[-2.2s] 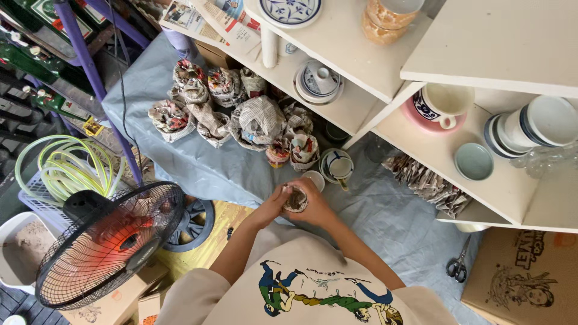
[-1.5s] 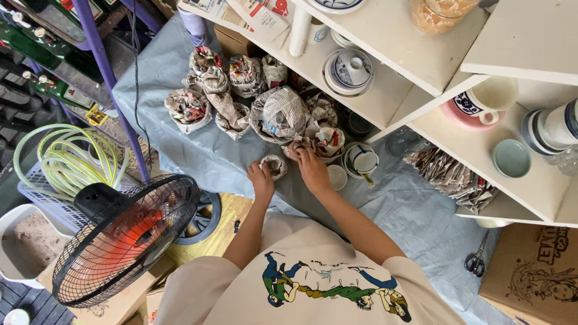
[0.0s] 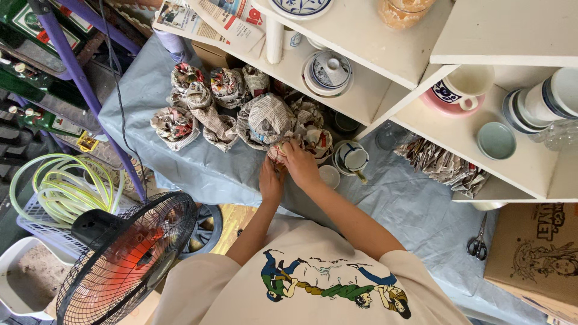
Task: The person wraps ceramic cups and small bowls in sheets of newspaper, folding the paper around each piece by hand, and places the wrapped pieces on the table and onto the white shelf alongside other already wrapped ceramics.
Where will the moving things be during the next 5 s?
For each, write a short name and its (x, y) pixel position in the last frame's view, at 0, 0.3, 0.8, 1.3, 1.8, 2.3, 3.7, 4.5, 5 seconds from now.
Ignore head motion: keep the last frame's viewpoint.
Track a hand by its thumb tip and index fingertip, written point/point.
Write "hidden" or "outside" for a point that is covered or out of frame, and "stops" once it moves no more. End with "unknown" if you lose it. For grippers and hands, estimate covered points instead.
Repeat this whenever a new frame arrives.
small cup wrapped in grey newspaper: (275, 166) hidden hidden hidden hidden (287, 167) stops
small cup wrapped in red-printed newspaper: (281, 152) (286, 150) (290, 149) (292, 151) (294, 146) (292, 147) stops
left hand: (285, 169)/(269, 153) (287, 166)/(273, 151) (289, 165)/(278, 145) (294, 163)/(281, 145) (299, 160)/(281, 142) (290, 170)/(273, 152) (297, 165)/(276, 152) (294, 169)/(276, 153) (294, 170)/(276, 153)
right hand: (282, 157)/(287, 148) (288, 155)/(294, 144) (282, 159)/(289, 153) (290, 162)/(291, 141) (289, 163)/(290, 133) (353, 162)/(357, 152) (337, 148)/(341, 136) (299, 140)/(293, 137) (283, 153)/(292, 146)

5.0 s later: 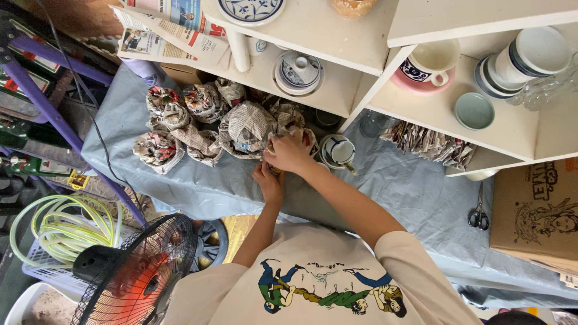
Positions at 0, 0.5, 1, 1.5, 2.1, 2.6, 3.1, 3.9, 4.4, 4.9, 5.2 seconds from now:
small white ceramic bowl: (322, 169) (322, 169) (322, 169) (322, 183) (350, 189) (316, 184) (373, 191) (386, 188) (397, 192) stops
left hand: (283, 170)/(263, 156) (280, 168)/(263, 155) (286, 171)/(258, 161) (277, 186)/(260, 175) (321, 195)/(318, 194) (306, 185)/(302, 193) (356, 192)/(352, 194) (374, 181)/(356, 176) (419, 171)/(424, 155) (421, 161)/(409, 157) (411, 158)/(402, 157)
right hand: (269, 155)/(277, 146) (265, 152)/(269, 139) (334, 164)/(338, 156) (321, 199)/(326, 194) (344, 207)/(346, 202) (341, 195)/(347, 183) (367, 193)/(370, 183) (420, 147)/(425, 147) (428, 148)/(430, 149) (424, 157)/(428, 158) (422, 154)/(424, 153)

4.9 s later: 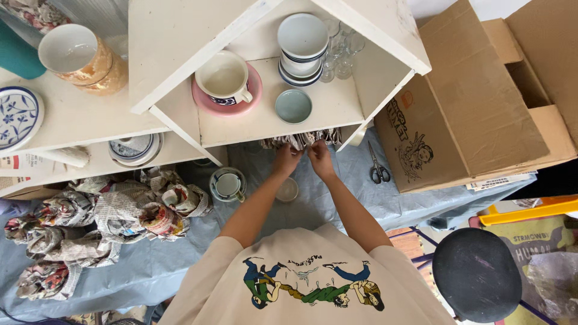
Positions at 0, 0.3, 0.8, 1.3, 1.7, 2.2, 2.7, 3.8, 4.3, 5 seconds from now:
large newspaper sheet: (309, 140) (305, 140) (305, 145) (339, 173) (343, 191) (326, 198) (330, 180) (346, 210) (327, 206) (328, 202)
left hand: (306, 147)/(298, 147) (297, 148)/(292, 150) (296, 160)/(289, 147) (289, 174)/(288, 171) (294, 188)/(303, 190) (305, 186)/(302, 190) (269, 173)/(269, 170) (279, 190)/(277, 195) (261, 193)/(273, 202) (261, 203)/(258, 193)
right hand: (304, 143)/(308, 142) (302, 141)/(304, 138) (319, 145)/(323, 139) (373, 188)/(376, 188) (388, 198)/(384, 197) (365, 189)/(367, 187) (386, 204)/(385, 195) (414, 224)/(403, 213) (379, 211)/(363, 208) (353, 198)/(359, 209)

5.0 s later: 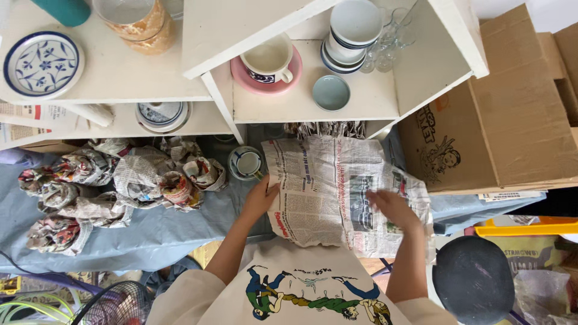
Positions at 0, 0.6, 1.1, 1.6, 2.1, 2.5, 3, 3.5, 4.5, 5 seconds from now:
large newspaper sheet: (343, 194) (334, 195) (343, 204) (351, 195) (355, 198) (356, 190) (352, 169) (353, 168) (343, 164) (319, 169)
cream mug with dark blue pattern: (266, 58) (267, 57) (346, 174) (319, 186) hidden hidden hidden hidden hidden hidden
left hand: (278, 186)/(275, 177) (275, 188)/(272, 186) (275, 191)/(271, 188) (290, 190)/(289, 189) (318, 206)/(319, 194) (318, 203)/(317, 196) (309, 204)/(309, 188) (308, 196)/(309, 193) (305, 182)/(294, 168) (304, 184)/(293, 164)
right hand: (369, 194)/(372, 205) (267, 85)/(278, 69) (344, 198)/(349, 188) (325, 202)/(327, 195) (375, 227)/(401, 231) (349, 222)/(340, 219) (334, 179)/(325, 177) (316, 205)/(321, 187) (343, 188)/(352, 183) (325, 197)/(323, 189)

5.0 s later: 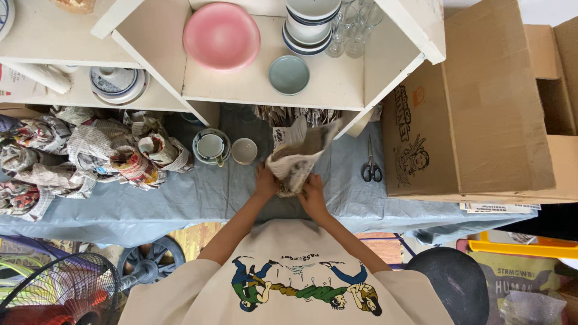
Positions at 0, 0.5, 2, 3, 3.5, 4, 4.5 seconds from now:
large newspaper sheet: (296, 162) (289, 168) (289, 176) (288, 176) (290, 180) (280, 180) (291, 165)
left hand: (280, 176)/(271, 155) (283, 172)/(277, 149) (287, 174)/(274, 157) (288, 174)/(280, 160) (289, 180)/(286, 160) (290, 177)/(280, 157) (285, 165)/(277, 151)
right hand: (297, 192)/(296, 183) (289, 194)/(289, 187) (293, 178)/(290, 171) (290, 178)/(299, 158) (292, 183)/(295, 160) (292, 175)/(279, 160) (291, 166)/(296, 142)

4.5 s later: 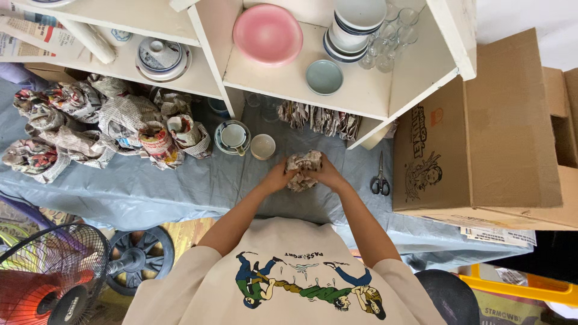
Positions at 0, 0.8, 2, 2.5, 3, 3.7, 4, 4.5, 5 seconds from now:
large newspaper sheet: (303, 171) (298, 174) (292, 172) (239, 158) (141, 185) (134, 172) (133, 172) (122, 173) (119, 173)
left hand: (297, 170)/(291, 156) (293, 170)/(294, 155) (295, 163)/(288, 149) (239, 155)/(227, 141) (129, 183)/(127, 188) (110, 184)/(115, 186) (110, 189)/(109, 182) (132, 178)/(108, 181) (206, 166)/(193, 156)
right hand: (304, 172)/(311, 149) (301, 176)/(301, 157) (297, 169)/(304, 160) (255, 156)/(249, 136) (208, 167)/(199, 156) (302, 174)/(301, 170) (280, 164)/(288, 159) (316, 138)/(316, 131) (319, 122)/(325, 120)

